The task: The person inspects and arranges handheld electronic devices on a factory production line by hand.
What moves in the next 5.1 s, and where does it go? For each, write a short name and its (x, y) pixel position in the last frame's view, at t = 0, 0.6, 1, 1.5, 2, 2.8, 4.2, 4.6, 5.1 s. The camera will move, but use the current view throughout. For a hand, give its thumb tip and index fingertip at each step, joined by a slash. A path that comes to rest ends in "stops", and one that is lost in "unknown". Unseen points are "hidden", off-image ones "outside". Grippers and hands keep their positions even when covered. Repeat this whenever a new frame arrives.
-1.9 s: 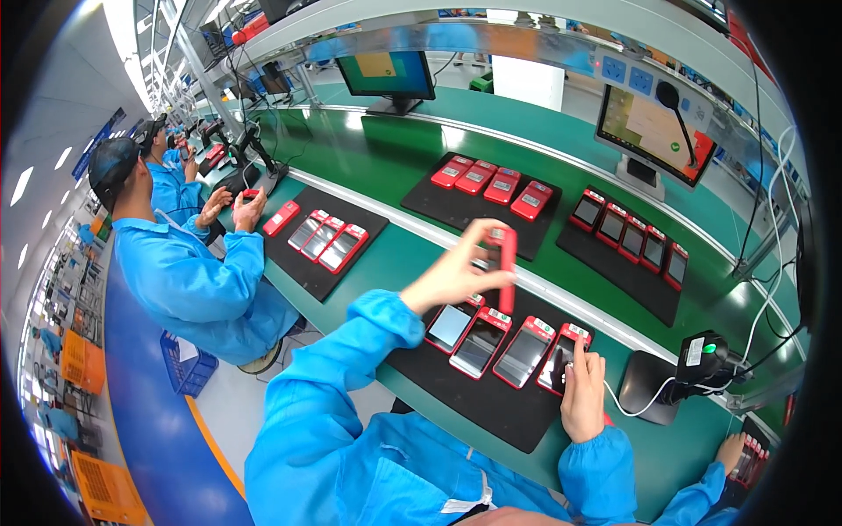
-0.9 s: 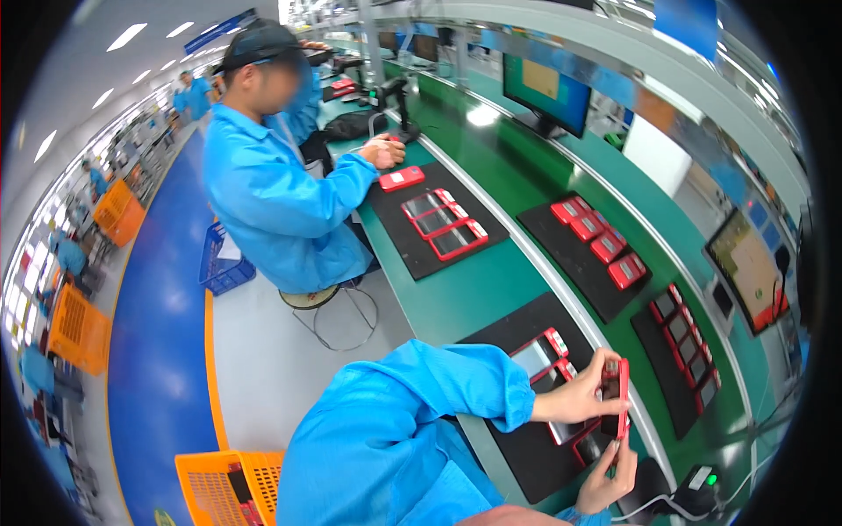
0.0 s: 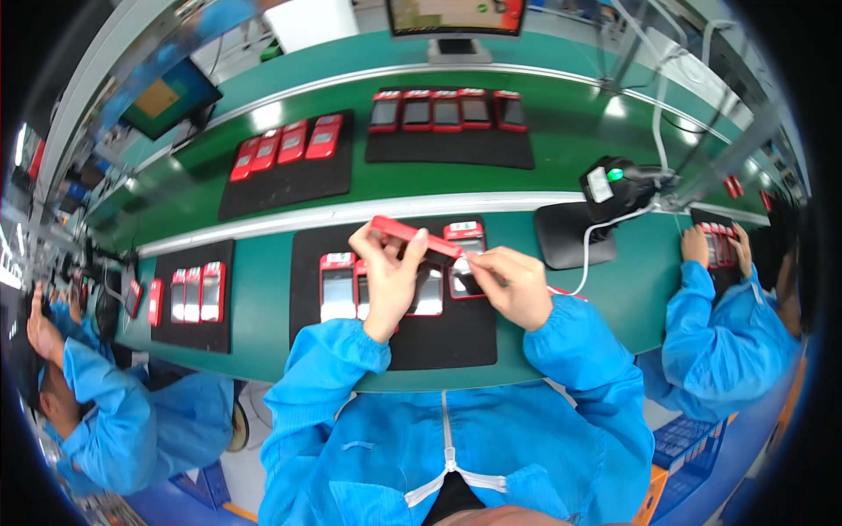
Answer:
red handheld terminal: (416, 238) (412, 242) (415, 249) (499, 215) (506, 222) (503, 237) (488, 242) (413, 277) (420, 268)
white USB cable: (583, 276) (574, 272) (566, 264) (592, 267) (592, 266) (612, 298) (602, 280) (560, 269) (562, 264)
left hand: (420, 235)/(382, 221) (411, 236)/(392, 218) (419, 249)/(408, 216) (287, 213)/(284, 203) (290, 232)/(287, 222) (288, 228)/(289, 221) (304, 234)/(302, 223) (350, 248)/(339, 225) (416, 294)/(386, 235)
right hand: (473, 268)/(472, 260) (458, 286)/(461, 270) (430, 277)/(444, 274) (528, 219)/(493, 210) (532, 223)/(495, 220) (503, 267)/(532, 260) (495, 276)/(527, 270) (432, 301)/(460, 294) (444, 294)/(465, 284)

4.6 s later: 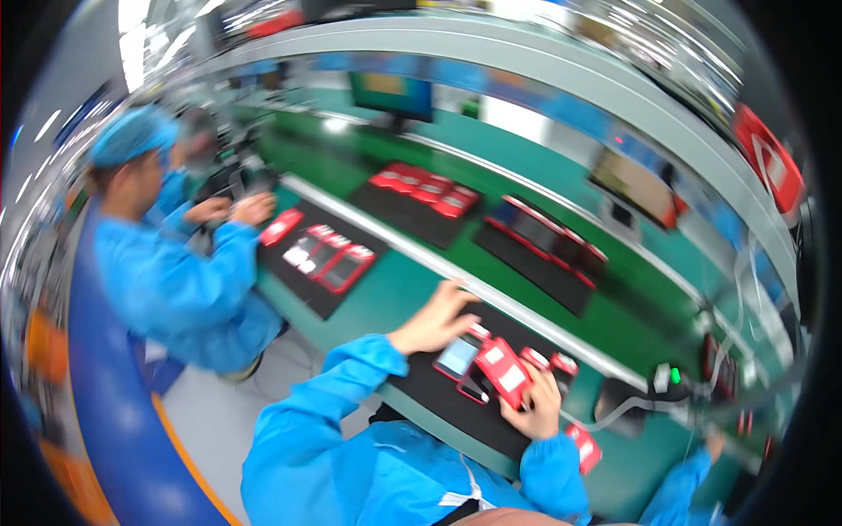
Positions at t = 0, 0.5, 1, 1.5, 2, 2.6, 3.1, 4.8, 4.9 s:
red handheld terminal: (505, 372) (510, 374) (507, 367) (517, 352) (512, 350) (512, 348) (467, 302) (475, 326) (475, 326)
red handheld terminal: (460, 352) (460, 352) (460, 352) (460, 352) (460, 352) (460, 352) (460, 352) (547, 342) (549, 343)
left hand: (472, 322)/(476, 300) (505, 385)/(513, 333) (510, 385)/(506, 328) (498, 370)/(504, 317) (497, 371)/(499, 319) (497, 372)/(501, 318) (443, 284)/(450, 263) (529, 380)/(527, 301) (529, 380)/(528, 302)
right hand: (505, 397)/(531, 402) (511, 397)/(534, 398) (511, 387)/(536, 372) (501, 387)/(514, 378) (500, 393)/(515, 381) (500, 398)/(518, 382) (519, 390)/(543, 361) (540, 383)/(542, 390) (541, 383)/(542, 391)

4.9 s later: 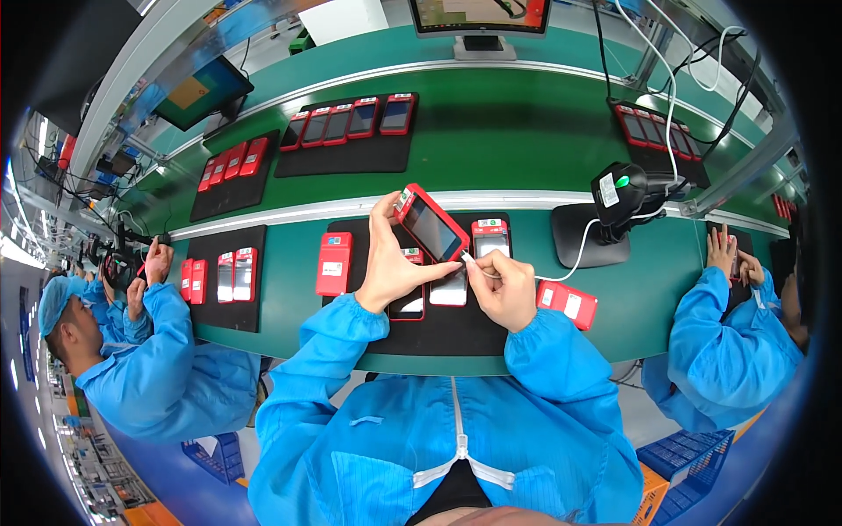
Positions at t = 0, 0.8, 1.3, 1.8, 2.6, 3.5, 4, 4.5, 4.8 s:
red handheld terminal: (430, 225) (446, 232) (514, 229) (581, 220) (528, 232) (432, 239) stops
white USB cable: (568, 274) (585, 276) (619, 290) (643, 308) (627, 288) (578, 266) stops
left hand: (454, 267)/(394, 191) (467, 273)/(416, 197) (421, 249)/(400, 203) (382, 238)/(369, 216) (399, 237)/(383, 206) (424, 248)/(401, 216) stops
right hand: (468, 264)/(476, 270) (485, 245)/(479, 241) (524, 255)/(543, 246) (572, 241)/(598, 243) (530, 259)/(560, 252) (457, 262)/(476, 247) (461, 269)/(477, 259) (461, 271)/(477, 258) (463, 276)/(476, 259)

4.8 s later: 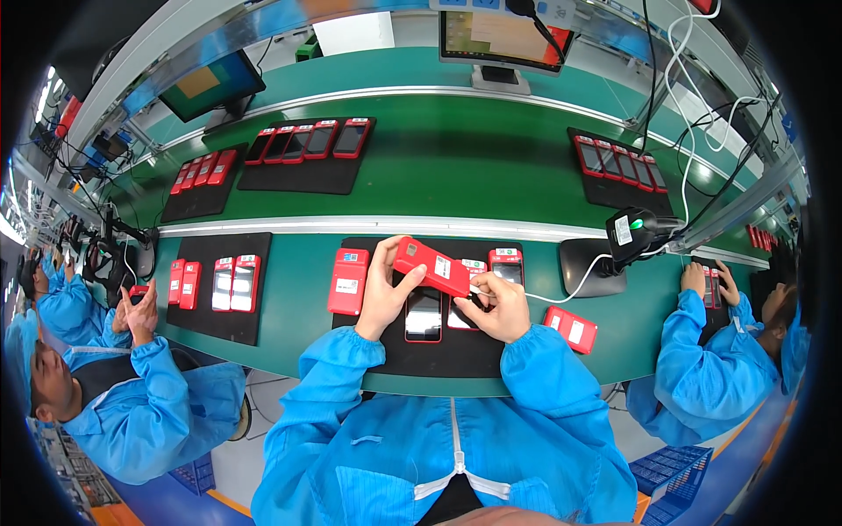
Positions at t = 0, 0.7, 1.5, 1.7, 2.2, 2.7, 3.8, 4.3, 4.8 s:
red handheld terminal: (432, 267) (425, 266) (359, 243) (372, 275) (378, 266) (388, 286) (381, 287) stops
red handheld terminal: (424, 313) (424, 313) (424, 313) (424, 313) (424, 313) (424, 313) (445, 257) stops
white USB cable: (568, 297) (567, 296) (569, 296) (570, 297) (570, 297) (572, 298) (583, 287) (582, 291) (572, 298)
left hand: (423, 268)/(407, 239) (416, 260)/(401, 238) (337, 232)/(344, 222) (363, 239)/(378, 234) (387, 244)/(369, 224) (398, 260)/(383, 237) (476, 275)/(425, 214) (475, 277)/(419, 222) (461, 285)/(406, 236)
right hand: (459, 301)/(473, 285) (454, 304)/(466, 282) (470, 296)/(473, 260) (473, 290)/(478, 268) (474, 289)/(479, 271) (476, 288)/(480, 271) (499, 261)/(496, 258) (495, 263)/(493, 260) (477, 279)/(487, 280)

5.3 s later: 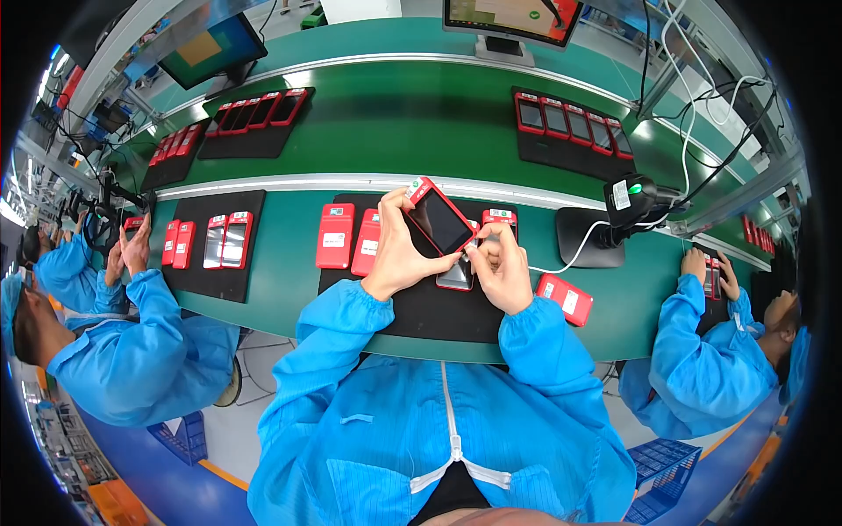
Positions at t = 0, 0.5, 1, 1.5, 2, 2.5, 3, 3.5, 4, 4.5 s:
red handheld terminal: (438, 218) (443, 218) (445, 226) (459, 221) (485, 216) (567, 224) (573, 224) (489, 237) (466, 228) (449, 239)
white USB cable: (566, 267) (580, 269) (582, 263) (583, 265) (588, 267) (633, 313) (632, 315) (605, 283) (592, 272) (588, 275)
left hand: (455, 255)/(411, 204) (467, 259)/(414, 207) (473, 270)/(421, 213) (476, 277)/(425, 195) (471, 293)/(446, 206) (465, 294)/(450, 212) (465, 294)/(450, 214) (478, 282)/(454, 207) (431, 216)/(426, 199) (460, 241)/(450, 201)
right hand: (471, 249)/(481, 237) (491, 227)/(489, 217) (487, 230)/(459, 221) (503, 222)/(468, 219) (528, 219)/(490, 211) (557, 243)/(589, 245) (563, 247)/(593, 249) (495, 260)/(529, 244) (474, 256)/(498, 230) (474, 261)/(506, 244)

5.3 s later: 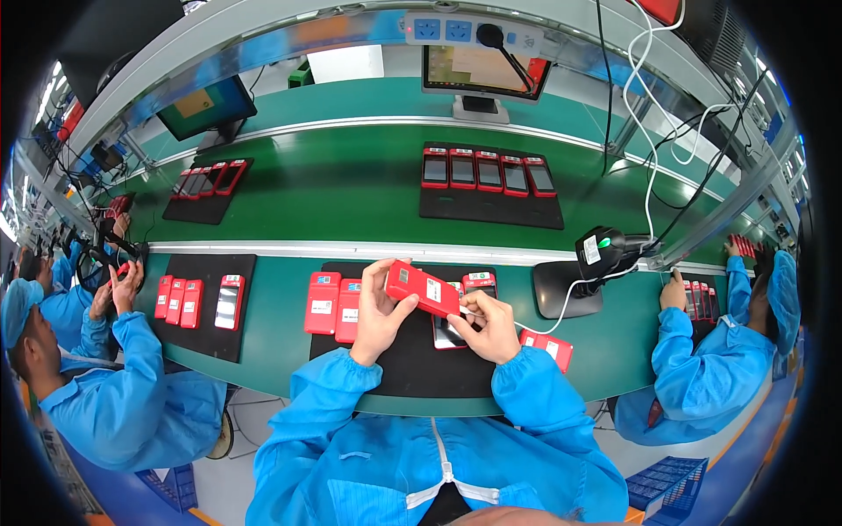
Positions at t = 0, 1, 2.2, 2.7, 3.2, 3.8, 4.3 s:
red handheld terminal: (422, 289) (421, 289) (428, 329) stops
red handheld terminal: (449, 327) (449, 327) (455, 314) (440, 272) (441, 274) (463, 287) (475, 279)
white USB cable: (556, 323) (555, 319) (564, 317) (560, 315) (558, 314) (574, 314) (579, 318)
left hand: (418, 298)/(395, 260) (406, 283)/(397, 259) (451, 348)/(451, 270) (453, 305)/(404, 250) (456, 309)/(410, 253) (474, 325)/(439, 273) (473, 321)/(435, 266)
right hand: (448, 317)/(462, 307) (450, 320)/(460, 307) (495, 281)/(490, 272) (478, 296)/(481, 300) (473, 302)/(479, 312) (493, 286)/(467, 281) (503, 278)/(478, 275)

